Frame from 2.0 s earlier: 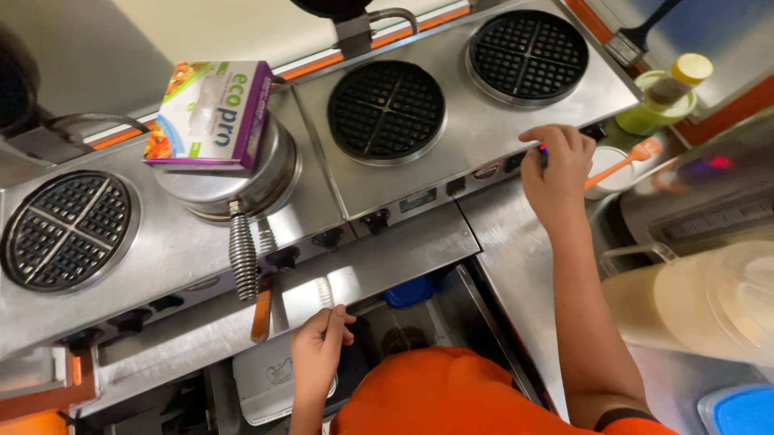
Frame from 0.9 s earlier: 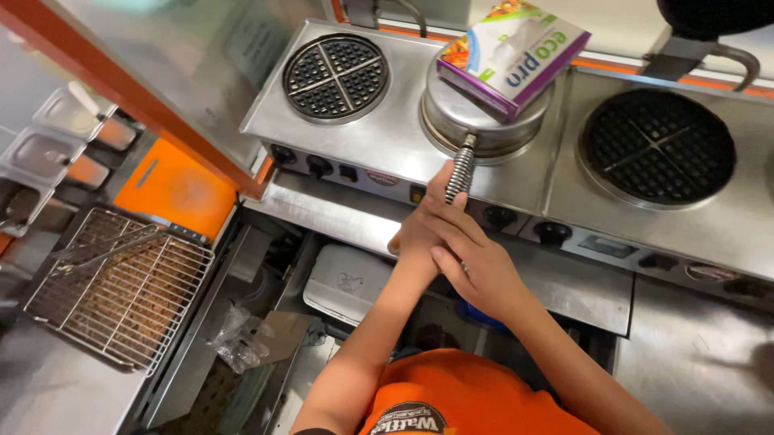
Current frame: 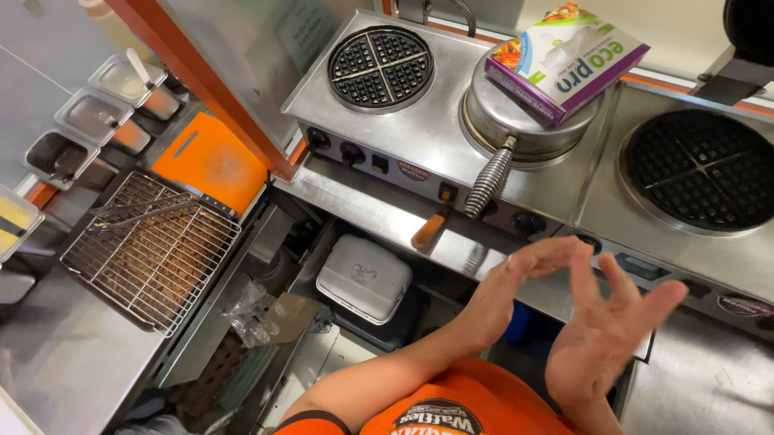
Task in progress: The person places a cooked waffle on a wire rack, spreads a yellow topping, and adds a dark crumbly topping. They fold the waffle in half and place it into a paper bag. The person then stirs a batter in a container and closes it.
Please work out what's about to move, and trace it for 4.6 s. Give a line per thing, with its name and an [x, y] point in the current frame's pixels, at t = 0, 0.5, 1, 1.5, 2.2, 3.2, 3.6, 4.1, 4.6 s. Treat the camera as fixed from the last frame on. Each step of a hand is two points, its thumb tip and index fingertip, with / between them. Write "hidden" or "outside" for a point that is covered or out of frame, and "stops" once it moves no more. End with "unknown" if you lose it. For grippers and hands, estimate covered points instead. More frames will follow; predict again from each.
left hand: [525, 262]/[562, 238] [536, 250]/[557, 306] [535, 251]/[568, 264] [460, 210]/[474, 271] [510, 248]/[546, 267] outside outside [615, 299]/[655, 340] [635, 327]/outside
right hand: [603, 334]/[658, 279] [524, 360]/[584, 307] [536, 368]/[552, 307] [486, 327]/[482, 311] [586, 312]/[614, 288] [740, 288]/[739, 226] outside/[732, 296] [682, 430]/[691, 336] [636, 374]/[711, 394]

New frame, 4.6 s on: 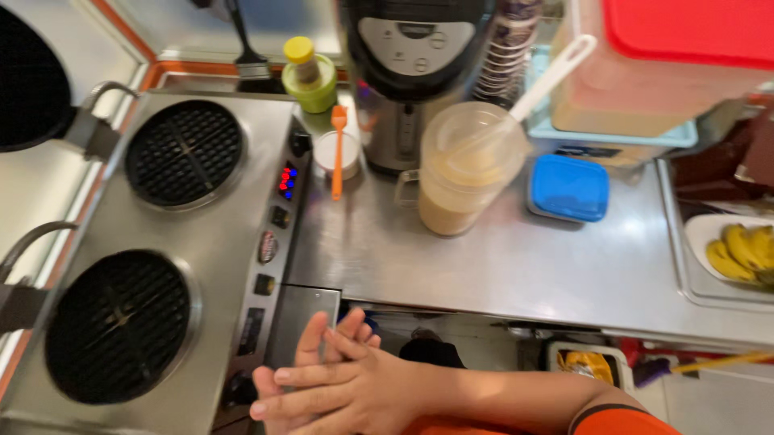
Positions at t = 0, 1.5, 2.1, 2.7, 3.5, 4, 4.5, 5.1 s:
small plastic container with blue lid: [568, 188] [589, 165] [569, 208] [586, 215] [574, 235] [581, 216] [594, 196] [594, 196]
black plastic cup lid: hidden [503, 100] [503, 100] [503, 100] [503, 100] [503, 100] [477, 112] [503, 85]
left hand: [253, 370]/[329, 318] [567, 140]/[560, 162] [549, 211]/[544, 205] [581, 199]/[569, 179] [587, 201]/[564, 194] [567, 198]/[561, 193] [525, 228]/[520, 225] [537, 225]/[532, 222]
right hand: [285, 395]/[277, 345] [640, 155]/[629, 154] [635, 200]/[639, 164] [656, 201]/[653, 157] [636, 183]/[622, 191] [606, 153]/[608, 133] [486, 106]/[497, 55] [518, 94]/[541, 31]

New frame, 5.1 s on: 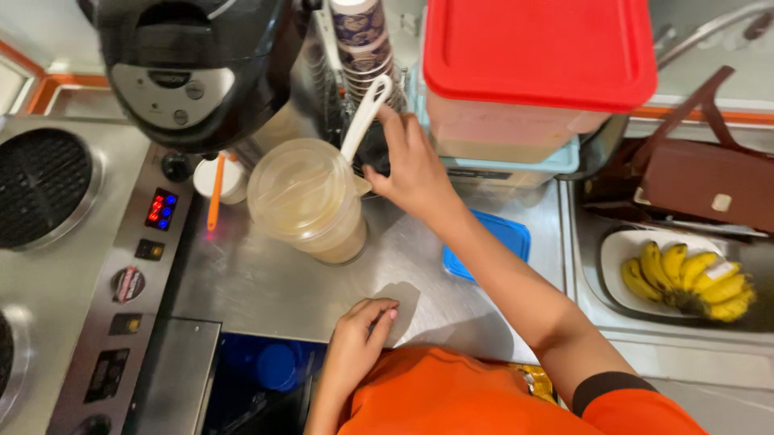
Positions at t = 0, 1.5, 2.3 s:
black plastic cup lid: [374, 147] outside [569, 379]
left hand: [390, 314]/[392, 306] [618, 412]/outside outside/[610, 392]
right hand: [366, 171]/[378, 107] outside outside/[614, 425]

